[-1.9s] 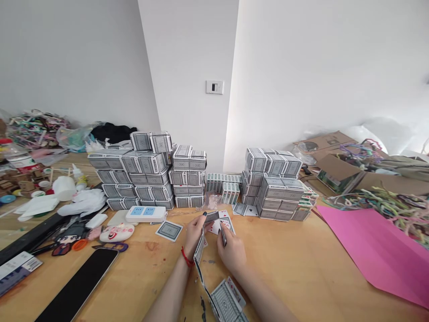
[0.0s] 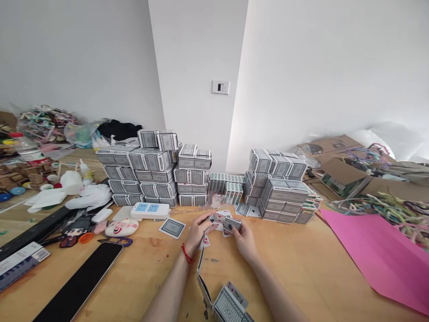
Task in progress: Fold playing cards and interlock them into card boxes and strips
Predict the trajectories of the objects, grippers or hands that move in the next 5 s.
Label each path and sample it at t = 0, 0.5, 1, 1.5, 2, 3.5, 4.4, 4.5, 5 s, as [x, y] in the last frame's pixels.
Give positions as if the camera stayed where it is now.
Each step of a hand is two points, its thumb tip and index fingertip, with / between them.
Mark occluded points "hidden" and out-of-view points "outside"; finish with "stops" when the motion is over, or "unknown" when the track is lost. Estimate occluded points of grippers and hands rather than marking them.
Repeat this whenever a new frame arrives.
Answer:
long strip of interlocked playing cards: [200, 258] [202, 257] [203, 257] [206, 258] [206, 259] [203, 263] [206, 251] [209, 252] [210, 257]
left hand: [213, 222]/[216, 213] [211, 220]/[215, 210] [213, 220]/[215, 211] [217, 224]/[220, 217] [218, 224]/[220, 213] [218, 224]/[224, 218] [193, 213]/[202, 211] [192, 213]/[200, 210] [194, 216]/[202, 213]

